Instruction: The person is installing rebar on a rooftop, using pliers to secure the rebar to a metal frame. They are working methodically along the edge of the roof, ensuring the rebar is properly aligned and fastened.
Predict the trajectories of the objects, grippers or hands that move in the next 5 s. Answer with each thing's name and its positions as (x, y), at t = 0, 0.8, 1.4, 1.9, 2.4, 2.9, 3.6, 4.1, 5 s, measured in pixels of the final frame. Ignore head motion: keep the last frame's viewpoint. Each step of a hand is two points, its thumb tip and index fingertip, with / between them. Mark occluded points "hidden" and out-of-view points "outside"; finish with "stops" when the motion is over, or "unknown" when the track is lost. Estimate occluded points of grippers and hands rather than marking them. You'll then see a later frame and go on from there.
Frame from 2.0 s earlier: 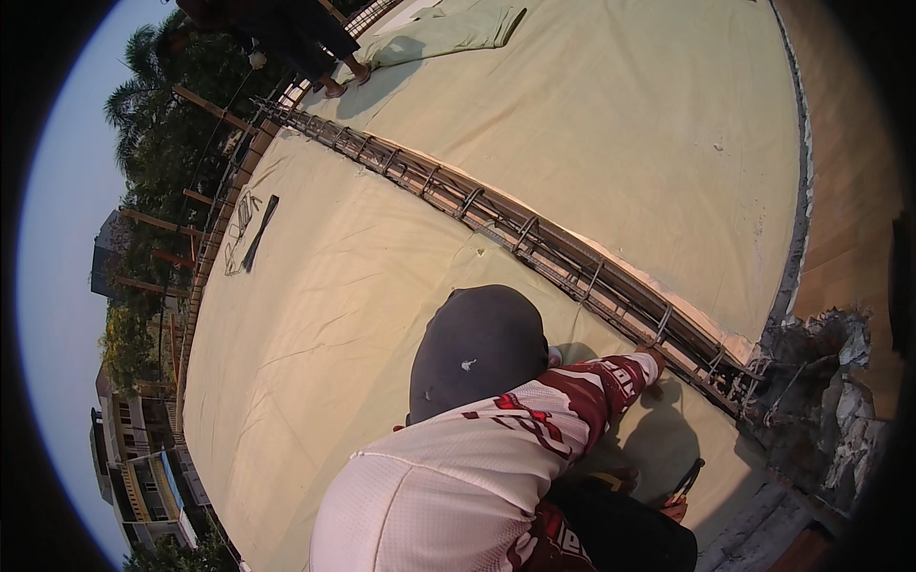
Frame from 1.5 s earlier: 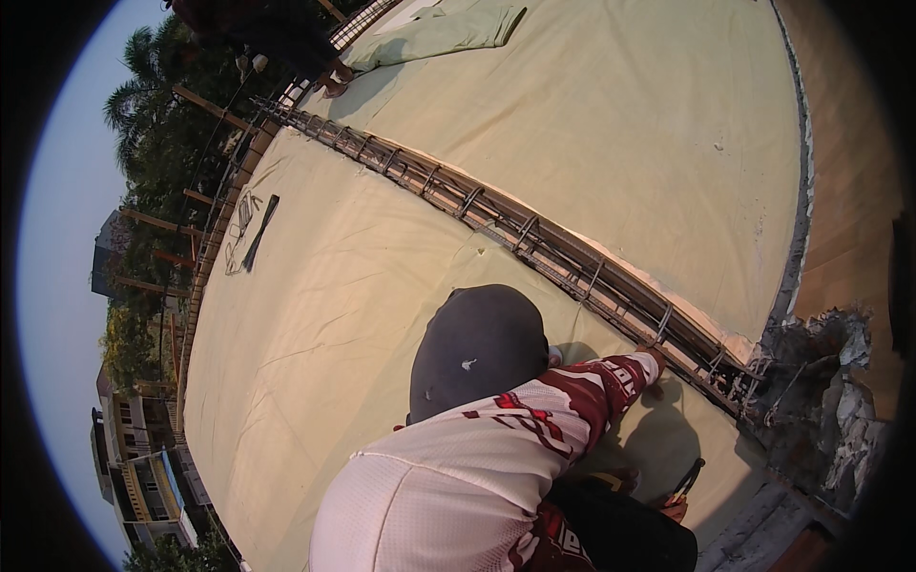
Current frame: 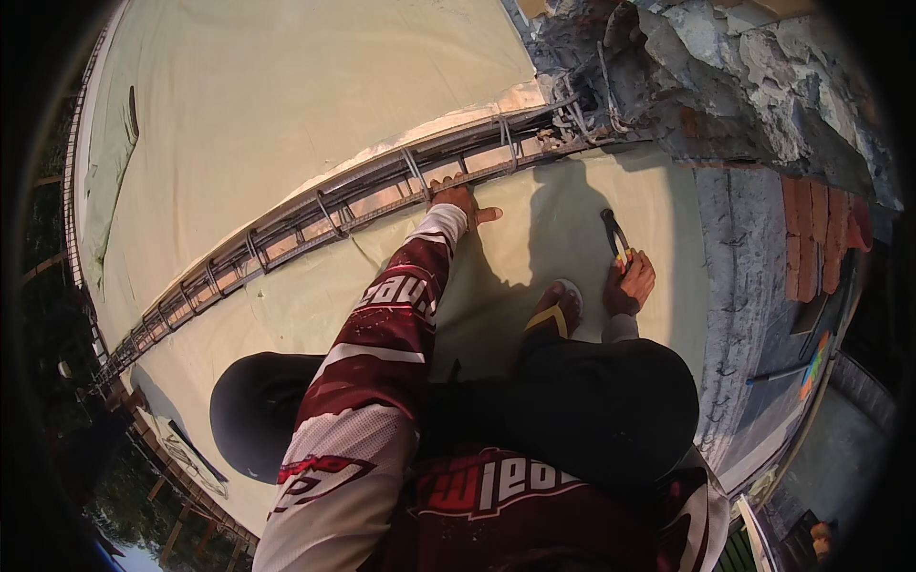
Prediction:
left hand: (500, 213)/(460, 197) (499, 214)/(449, 191) (494, 213)/(451, 197) (494, 214)/(451, 203) (507, 210)/(468, 180) (500, 205)/(478, 184) (502, 210)/(470, 189) (500, 211)/(453, 194) (496, 210)/(456, 170)
right hand: (617, 263)/(634, 251) (610, 262)/(628, 249) (608, 262)/(627, 249) (609, 263)/(629, 251) (623, 246)/(637, 240) (627, 245)/(638, 237) (626, 251)/(637, 242) (612, 262)/(629, 249) (609, 261)/(629, 248)

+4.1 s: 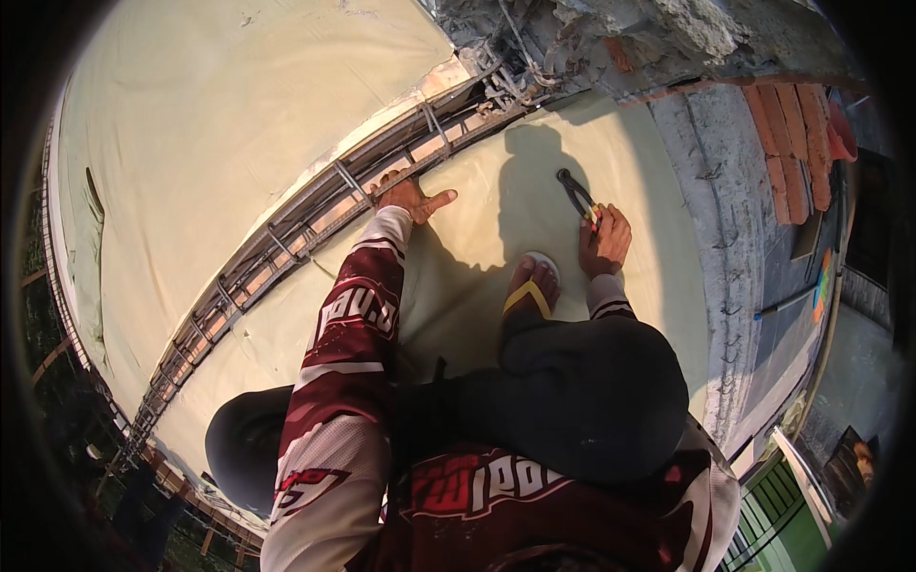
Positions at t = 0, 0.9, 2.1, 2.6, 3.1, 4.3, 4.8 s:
left hand: (458, 197)/(411, 190) (453, 197)/(408, 166) (456, 194)/(406, 183) (461, 194)/(409, 182) (466, 191)/(420, 191) (471, 189)/(431, 176) (469, 188)/(431, 178)

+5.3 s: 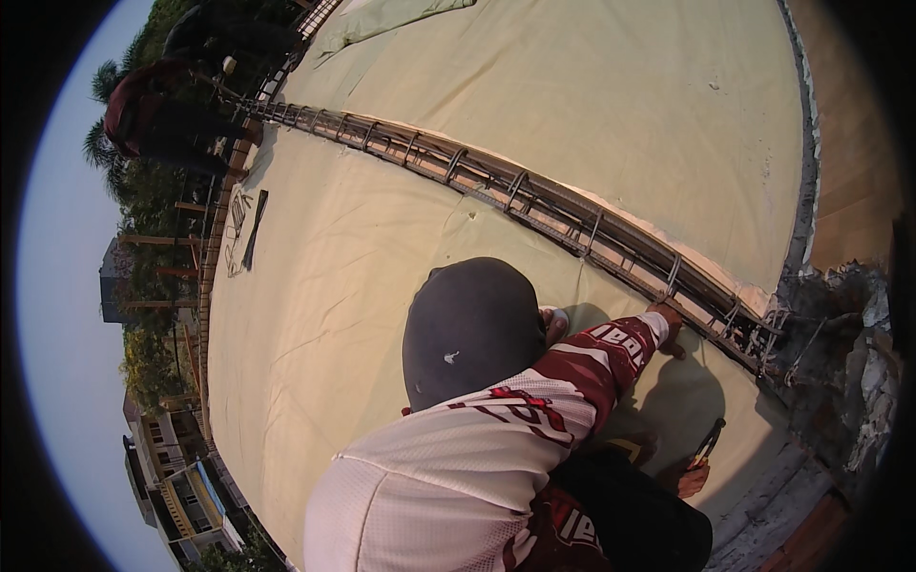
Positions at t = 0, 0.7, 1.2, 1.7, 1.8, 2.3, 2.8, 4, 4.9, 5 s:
left hand: (677, 356)/(656, 320) (681, 360)/(670, 327) (681, 359)/(671, 320) (674, 353)/(648, 318) (672, 354)/(648, 317) (681, 347)/(656, 311) (685, 335)/(658, 303) (683, 341)/(656, 304) (678, 350)/(666, 305) (677, 351)/(667, 305)

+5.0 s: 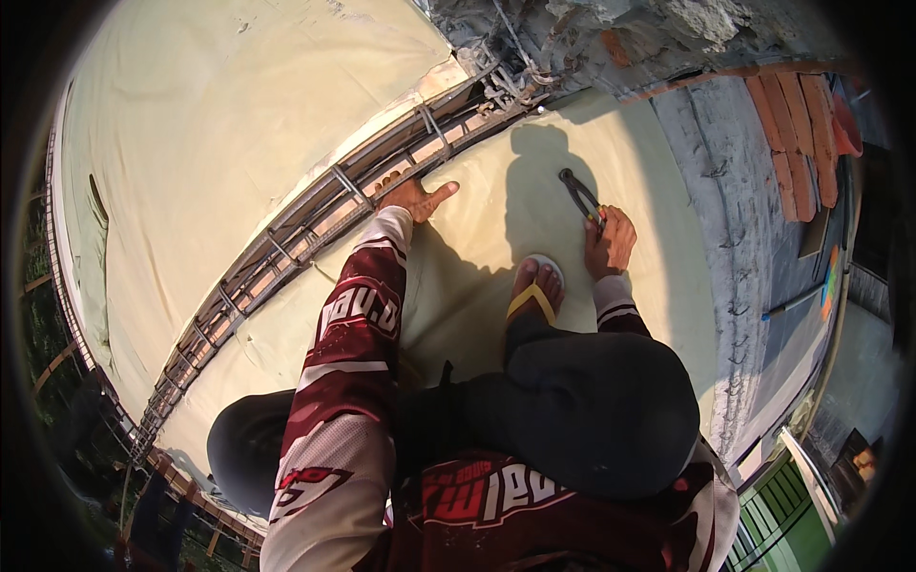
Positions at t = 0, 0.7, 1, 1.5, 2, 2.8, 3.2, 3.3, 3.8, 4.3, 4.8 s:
steel pincer pliers with yellow-red handles: (585, 200) (587, 157) (580, 163) (577, 200) (587, 207) (591, 212) (591, 211) (591, 212) (590, 212) (579, 211) (579, 209)
left hand: (457, 186)/(414, 171) (461, 185)/(418, 168) (464, 184)/(421, 168) (465, 181)/(424, 167) (465, 180)/(423, 167) (463, 181)/(423, 162) (464, 179)/(423, 162) (464, 179)/(424, 160) (464, 179)/(424, 161) (452, 174)/(414, 150) (454, 173)/(415, 151)
right hand: (591, 223)/(604, 206) (599, 178)/(603, 169) (593, 184)/(599, 174) (586, 223)/(588, 209) (592, 238)/(603, 219) (592, 239)/(606, 222) (591, 238)/(604, 221) (591, 238)/(604, 221) (588, 238)/(601, 221) (576, 236)/(590, 221) (577, 234)/(592, 222)

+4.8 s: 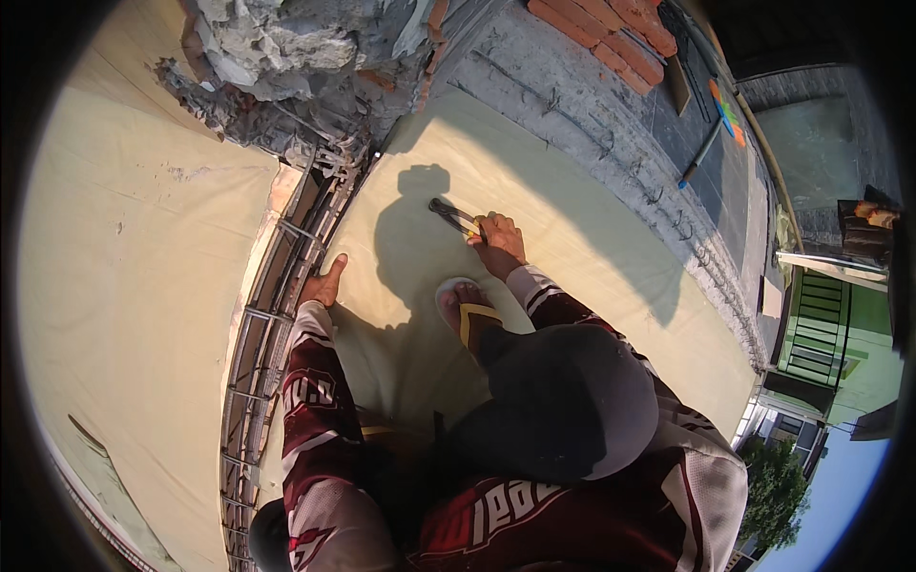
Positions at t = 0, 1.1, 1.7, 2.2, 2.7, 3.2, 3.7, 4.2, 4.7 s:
steel pincer pliers with yellow-red handles: (459, 220) (469, 208) (441, 171) (436, 176) (477, 189) (508, 213) (505, 210) (507, 206) (512, 207)
left hand: (344, 258)/(307, 259) (350, 250)/(322, 264) (351, 247)/(323, 265) (357, 250)/(319, 259) (373, 278)/(358, 272) (465, 250)/(448, 243) (350, 261)/(327, 259) (344, 244)/(329, 273) (348, 245)/(326, 266)
right hand: (471, 240)/(477, 223) (481, 221)/(481, 211) (455, 185)/(452, 180) (453, 179)/(436, 162) (499, 203)/(482, 184) (516, 233)/(514, 220) (513, 235)/(518, 212) (516, 234)/(525, 210) (518, 235)/(527, 211)

